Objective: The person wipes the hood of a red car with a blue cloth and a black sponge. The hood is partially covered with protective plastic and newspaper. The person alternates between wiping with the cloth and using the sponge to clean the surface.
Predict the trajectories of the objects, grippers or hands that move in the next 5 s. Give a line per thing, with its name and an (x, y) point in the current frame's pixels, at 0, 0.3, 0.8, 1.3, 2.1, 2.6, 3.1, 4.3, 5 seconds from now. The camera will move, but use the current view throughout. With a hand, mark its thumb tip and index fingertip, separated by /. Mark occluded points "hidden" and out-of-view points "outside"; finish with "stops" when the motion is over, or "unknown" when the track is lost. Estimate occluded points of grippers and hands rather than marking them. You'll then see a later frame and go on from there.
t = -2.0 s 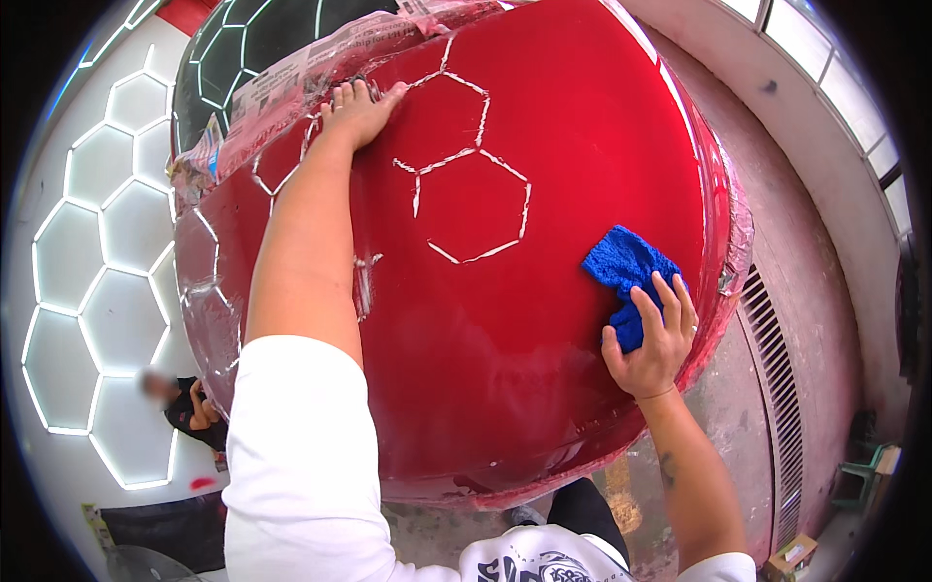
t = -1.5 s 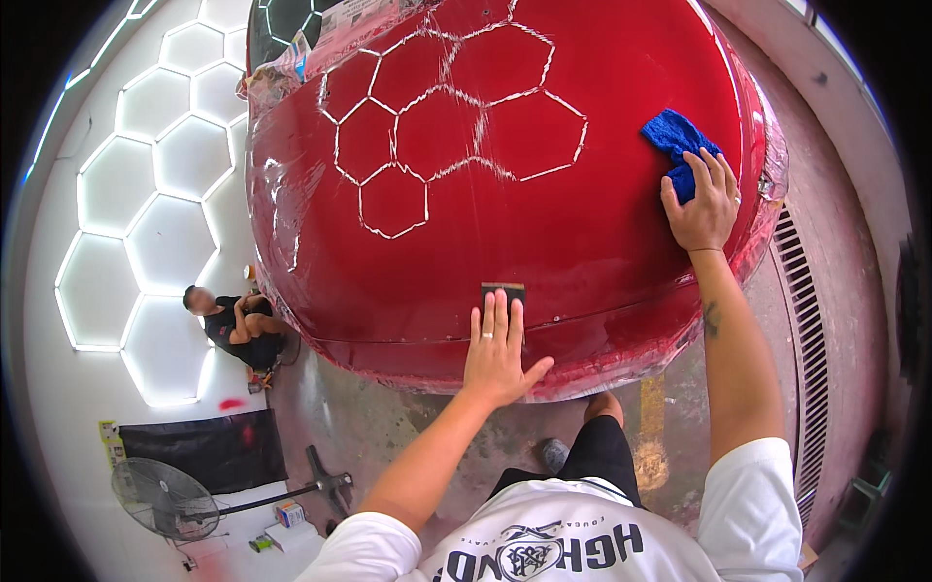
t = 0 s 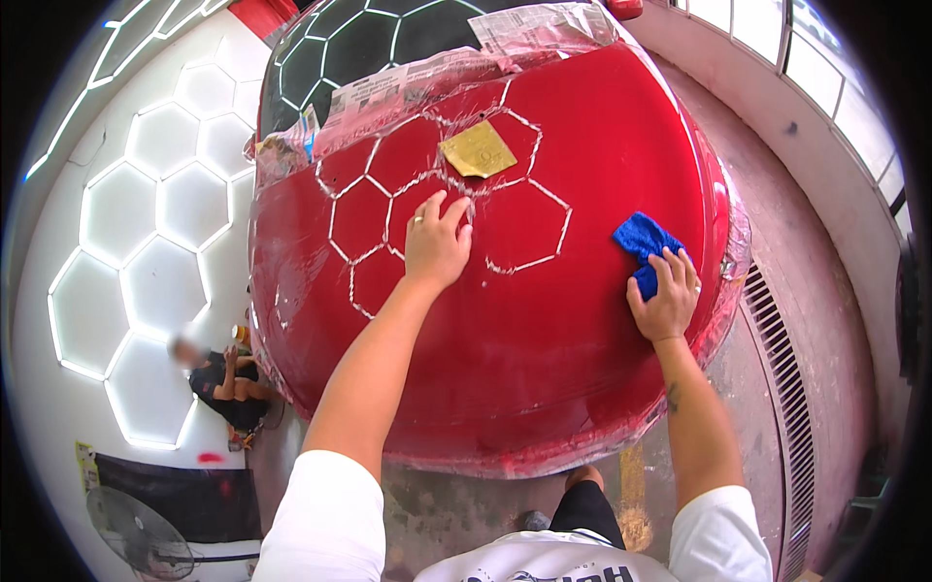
blue cloth: (648, 249) (642, 252) (410, 289) (354, 322) (379, 310) (386, 170) (660, 153) (434, 353) (308, 367)
black sanding pad with yellow backing: (478, 150) (466, 144) (323, 284) (296, 347) (622, 496) (694, 493) (741, 486) (673, 401) (511, 341)
left hand: (467, 229)/(462, 199) (454, 168)/(450, 163) (313, 295)/(321, 287) (290, 337)/(288, 324) (427, 341)/(384, 279) (421, 171)/(394, 167) (681, 187)/(671, 165) (480, 367)/(458, 357) (332, 362)/(302, 357)
right hand: (637, 281)/(654, 257) (633, 287)/(648, 271) (391, 323)/(400, 294) (319, 350)/(343, 327) (616, 498)/(628, 491) (672, 546)/(674, 543) (748, 485)/(752, 472) (682, 394)/(688, 372) (503, 372)/(508, 336)

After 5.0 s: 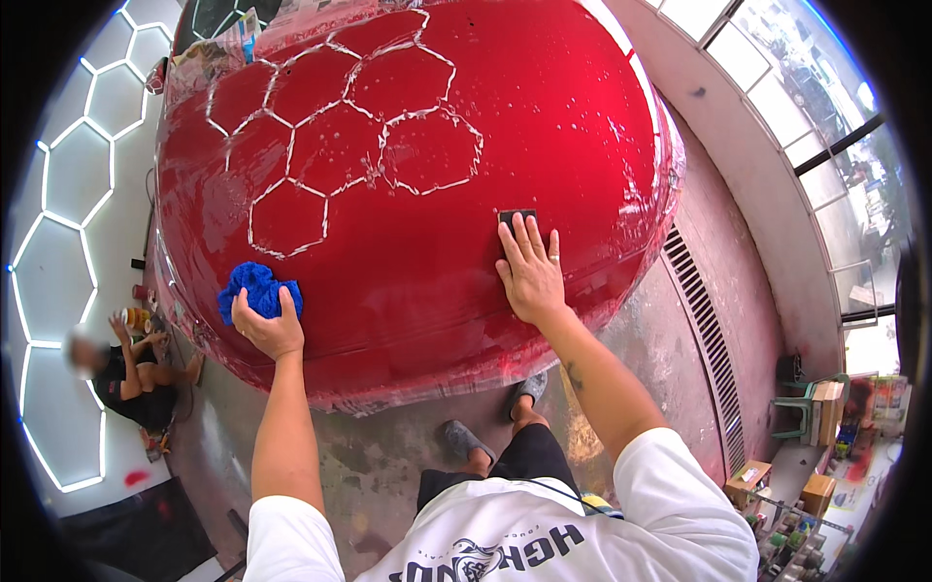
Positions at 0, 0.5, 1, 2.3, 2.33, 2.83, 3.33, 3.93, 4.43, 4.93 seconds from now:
blue cloth: (259, 292) (257, 291) (259, 291) (224, 277) stops
black sanding pad with yellow backing: (517, 224) (473, 39) (471, 26) hidden hidden (484, 205) (470, 124) (453, 31) (508, 280) (455, 34)
left hand: (280, 288)/(241, 288) (282, 310)/(244, 307) (276, 309)/(240, 305) (238, 297)/(210, 290) (236, 300)/(208, 294) (238, 276)/(207, 272) (243, 287)/(212, 280) (237, 292)/(209, 284) (247, 271)/(217, 266) (240, 295)/(210, 288)
right hand: (499, 261)/(504, 223) (460, 56)/(464, 40) (456, 40)/(460, 27) (443, 21)/(449, 9) (440, 23)/(445, 10) (466, 245)/(471, 207) (458, 158)/(461, 127) (440, 48)/(445, 31) (490, 315)/(494, 277) (444, 50)/(451, 36)

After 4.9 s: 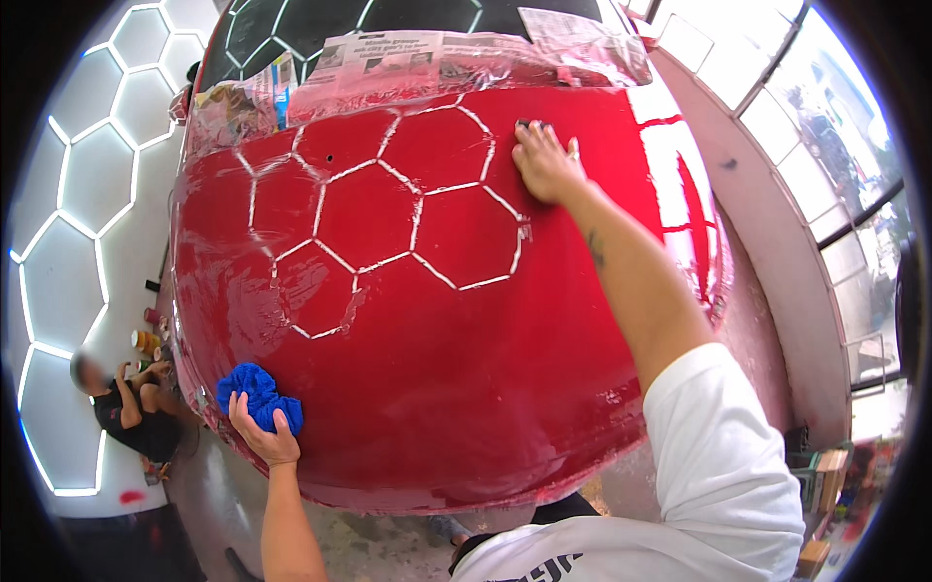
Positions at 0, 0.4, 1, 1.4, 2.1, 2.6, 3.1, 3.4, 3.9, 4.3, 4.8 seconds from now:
blue cloth: (259, 397) (260, 394) (262, 383) (260, 397) (258, 384) (263, 391) (260, 392) (260, 385) (324, 219) (622, 151) (459, 190)
black sanding pad with yellow backing: (530, 129) (534, 134) (542, 390) (513, 134) (536, 391) (515, 228) (500, 131) (527, 377) (620, 430) (660, 452) (689, 468)
left hand: (276, 408)/(241, 393) (273, 403)/(241, 388) (280, 387)/(245, 375) (279, 407)/(244, 392) (278, 388)/(244, 377) (279, 398)/(245, 385) (277, 402)/(243, 387) (282, 389)/(237, 372) (372, 216)/(317, 188) (649, 190)/(630, 150) (496, 211)/(464, 185)
right hand: (517, 150)/(523, 130) (516, 153)/(522, 131) (521, 428)/(529, 392) (501, 159)/(506, 136) (516, 428)/(526, 391) (502, 264)/(507, 228) (489, 153)/(494, 130) (510, 414)/(514, 376) (683, 465)/(682, 450) (686, 471)/(685, 464) (693, 469)/(692, 464)

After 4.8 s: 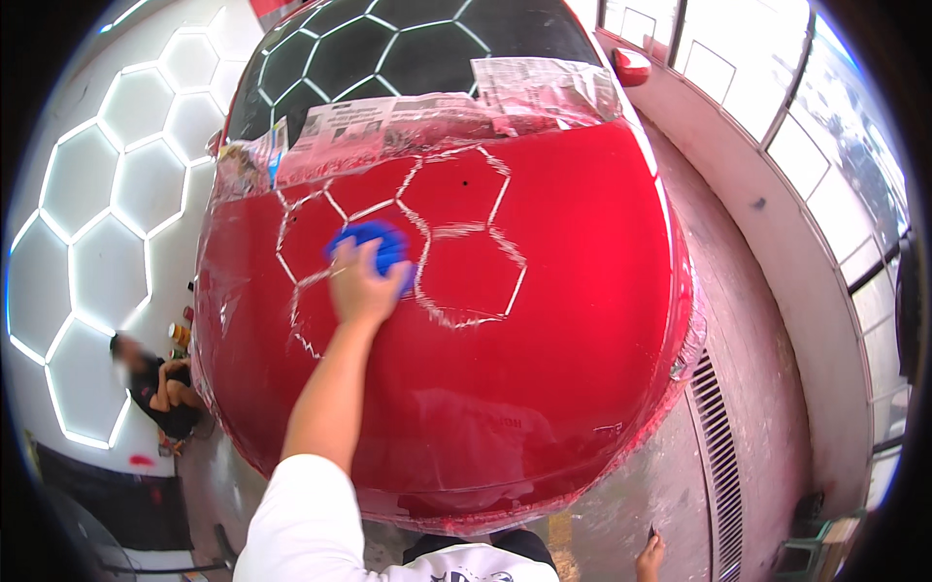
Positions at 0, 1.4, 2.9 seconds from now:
blue cloth: (371, 255) (272, 403) (271, 403)
black sanding pad with yellow backing: (651, 535) hidden (569, 562)
left hand: (403, 271)/(378, 250) (303, 431)/(272, 397) (299, 429)/(272, 404)
right hand: (654, 537)/(657, 532) (520, 512)/(535, 509) (565, 559)/(582, 561)

